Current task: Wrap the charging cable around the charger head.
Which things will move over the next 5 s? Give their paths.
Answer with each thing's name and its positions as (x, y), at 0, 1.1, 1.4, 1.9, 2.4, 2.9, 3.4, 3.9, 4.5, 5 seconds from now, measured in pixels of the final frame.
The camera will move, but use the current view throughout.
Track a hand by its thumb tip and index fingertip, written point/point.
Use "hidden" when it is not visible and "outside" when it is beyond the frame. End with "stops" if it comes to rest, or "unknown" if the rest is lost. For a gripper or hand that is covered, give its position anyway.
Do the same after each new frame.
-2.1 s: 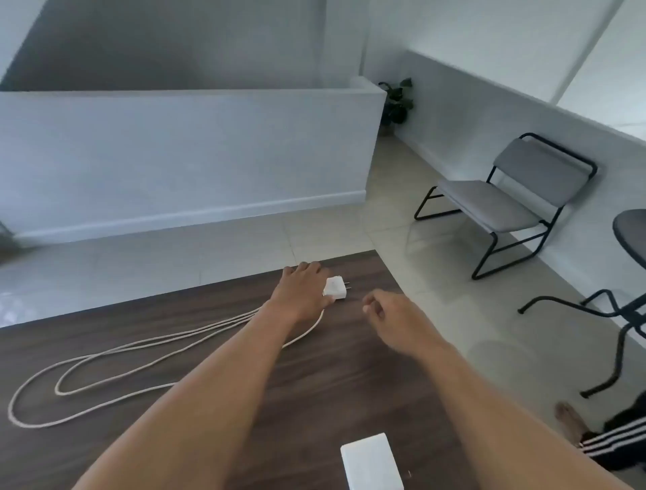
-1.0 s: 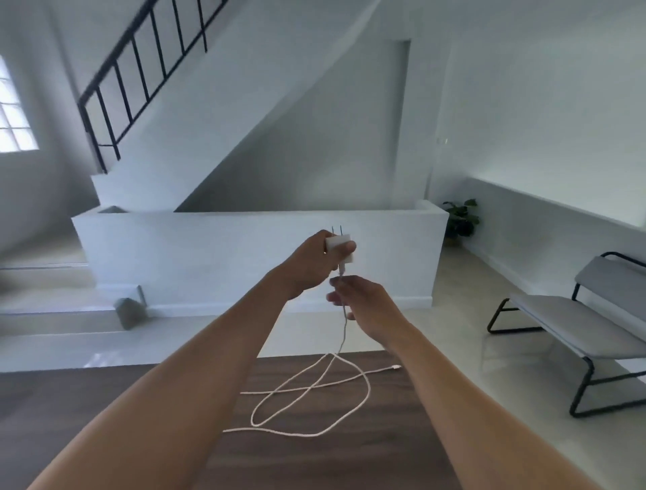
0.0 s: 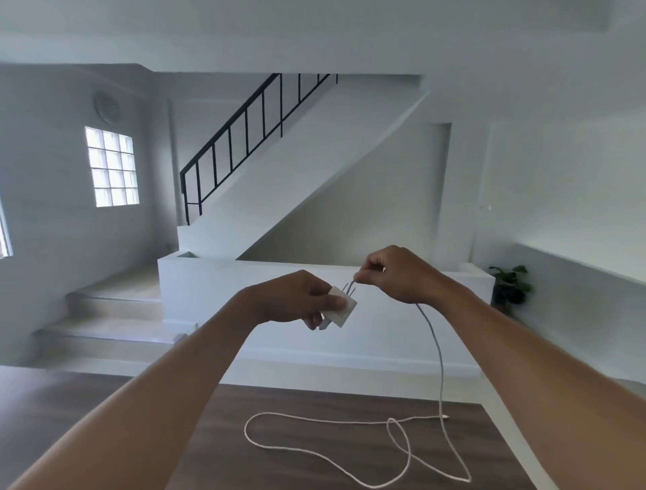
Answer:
white charger with attached cable: (339, 307) (316, 266) (302, 298) (292, 299) (286, 284) (291, 306) (272, 320) (273, 318) (293, 331) (295, 319)
left hand: (343, 299)/(329, 319) (309, 252)/(320, 271) (305, 286)/(305, 301) (302, 289)/(287, 305) (284, 271)/(294, 287) (284, 290)/(284, 308) (275, 306)/(264, 321) (265, 297)/(282, 311) (283, 326)/(297, 324) (279, 316)/(288, 309)
right hand: (355, 275)/(362, 282) (325, 288)/(320, 301) (316, 286)/(317, 297) (303, 271)/(302, 283) (290, 305)/(283, 303) (306, 312)/(297, 323) (280, 290)/(283, 303) (283, 310)/(276, 307) (297, 309)/(293, 311) (305, 301)/(288, 306)

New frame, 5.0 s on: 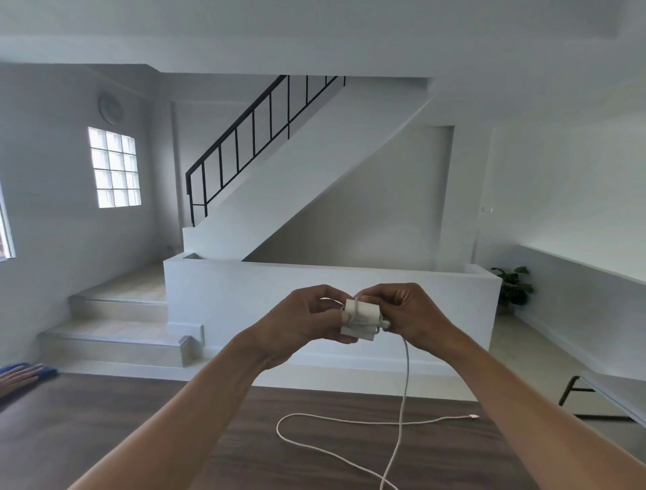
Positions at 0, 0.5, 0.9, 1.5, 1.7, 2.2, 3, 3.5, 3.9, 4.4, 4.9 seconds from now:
white charger with attached cable: (361, 319) (343, 298) (329, 311) (345, 329) (343, 304) (325, 299) (337, 332) (332, 302) (320, 314) (321, 323) (332, 343)
left hand: (351, 315)/(353, 309) (330, 297)/(337, 296) (321, 306)/(322, 305) (330, 322)/(337, 325) (323, 303)/(340, 303) (312, 295)/(316, 301) (321, 324)/(328, 322) (317, 301)/(322, 304) (311, 309)/(308, 309) (323, 320)/(317, 316) (316, 337)/(323, 334)
right hand: (366, 301)/(353, 306) (340, 319)/(337, 345) (334, 334)/(332, 346) (345, 294)/(344, 303) (360, 300)/(352, 314) (324, 324)/(325, 334) (336, 299)/(333, 312) (322, 330)/(311, 338) (324, 333)/(325, 342) (327, 311)/(331, 320) (331, 309)/(328, 322)

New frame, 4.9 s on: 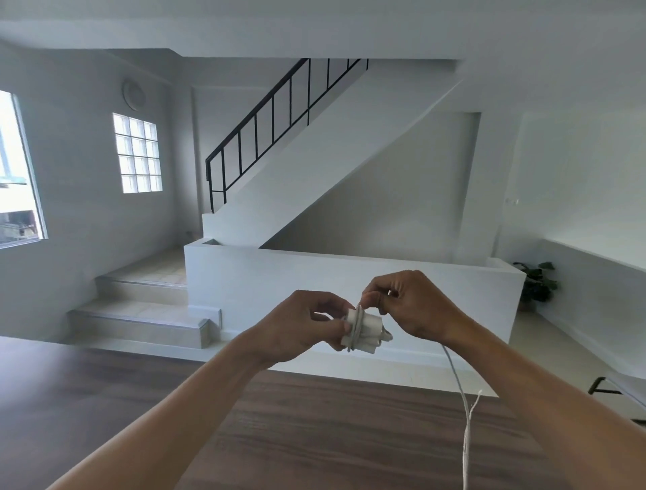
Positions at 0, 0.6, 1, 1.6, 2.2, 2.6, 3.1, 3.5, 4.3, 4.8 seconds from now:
white charger with attached cable: (363, 331) (350, 305) (361, 324) (363, 294) (352, 315) (373, 341) (367, 316) (341, 301) (360, 312) (346, 290)
left hand: (347, 325)/(354, 321) (338, 302)/(341, 297) (349, 316)/(351, 308) (347, 292)/(366, 290) (344, 308)/(343, 304) (359, 333)/(366, 324) (349, 311)/(368, 307) (328, 302)/(340, 285) (344, 310)/(363, 295) (334, 288)/(349, 279)
right hand: (362, 297)/(360, 309) (357, 330)/(352, 343) (370, 299)/(373, 304) (366, 314)/(360, 340) (357, 319)/(366, 331) (369, 299)/(368, 308) (395, 312)/(378, 313) (357, 330)/(349, 337) (373, 286)/(368, 297) (360, 329)/(355, 340)

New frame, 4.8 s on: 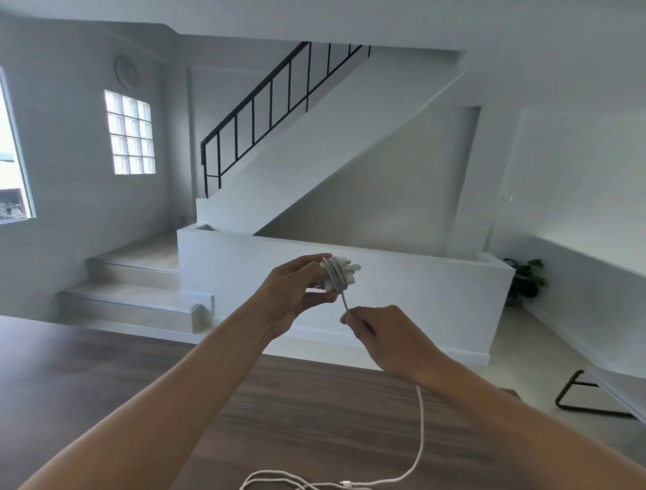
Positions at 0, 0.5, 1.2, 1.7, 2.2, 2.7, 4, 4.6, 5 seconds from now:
white charger with attached cable: (337, 274) (335, 297) (354, 332) (357, 293) (340, 286) (343, 318) (338, 318) (373, 333) (361, 316)
left hand: (326, 271)/(341, 263) (332, 293)/(337, 283) (341, 320)/(365, 319) (343, 294)/(355, 284) (328, 281)/(332, 277) (338, 309)/(339, 302) (327, 314)/(342, 300) (353, 325)/(375, 302) (349, 310)/(363, 302)
right hand: (349, 313)/(345, 324) (348, 299)/(356, 309) (360, 291)/(360, 296) (370, 292)/(373, 317) (348, 317)/(348, 336) (352, 297)/(352, 304) (358, 331)/(360, 339) (391, 296)/(383, 311) (364, 338)/(366, 365)

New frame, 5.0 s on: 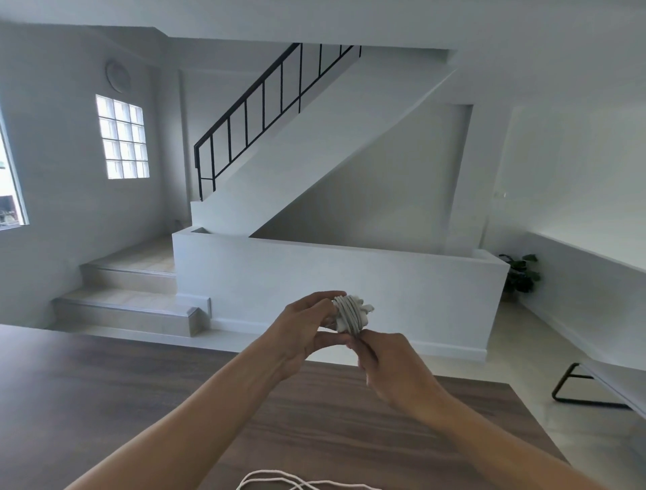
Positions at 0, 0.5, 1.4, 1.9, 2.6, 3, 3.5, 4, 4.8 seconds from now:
white charger with attached cable: (350, 314) (348, 291) (347, 292) (352, 301) (351, 309) (351, 311) (352, 316) (342, 322) (340, 325)
left hand: (338, 309)/(352, 300) (338, 286)/(352, 277) (338, 297)/(345, 270) (344, 304)/(351, 282) (344, 313)/(353, 291) (344, 314)/(352, 294) (346, 319)/(352, 299) (340, 326)/(349, 304) (343, 320)/(350, 307)
right hand: (353, 336)/(356, 362) (359, 318)/(355, 305) (368, 302)/(369, 291) (372, 315)/(370, 307) (370, 318)/(370, 317) (373, 318)/(370, 316) (370, 318)/(369, 316) (364, 325)/(360, 322) (362, 327)/(362, 320)

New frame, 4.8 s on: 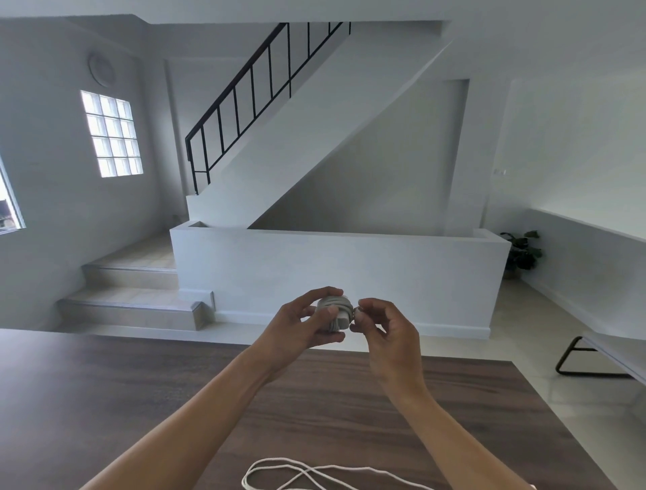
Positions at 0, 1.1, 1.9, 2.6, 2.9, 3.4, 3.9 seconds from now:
left hand: (338, 308)/(345, 294) (334, 310)/(337, 295) (335, 312)/(338, 297) (345, 316)/(350, 305) (338, 311)/(345, 303) (341, 314)/(349, 306) (332, 313)/(344, 310)
right hand: (358, 314)/(358, 306) (351, 318)/(343, 308) (351, 315)/(345, 308) (361, 316)/(360, 298) (359, 311)/(353, 297) (361, 318)/(357, 317) (353, 320)/(348, 315)

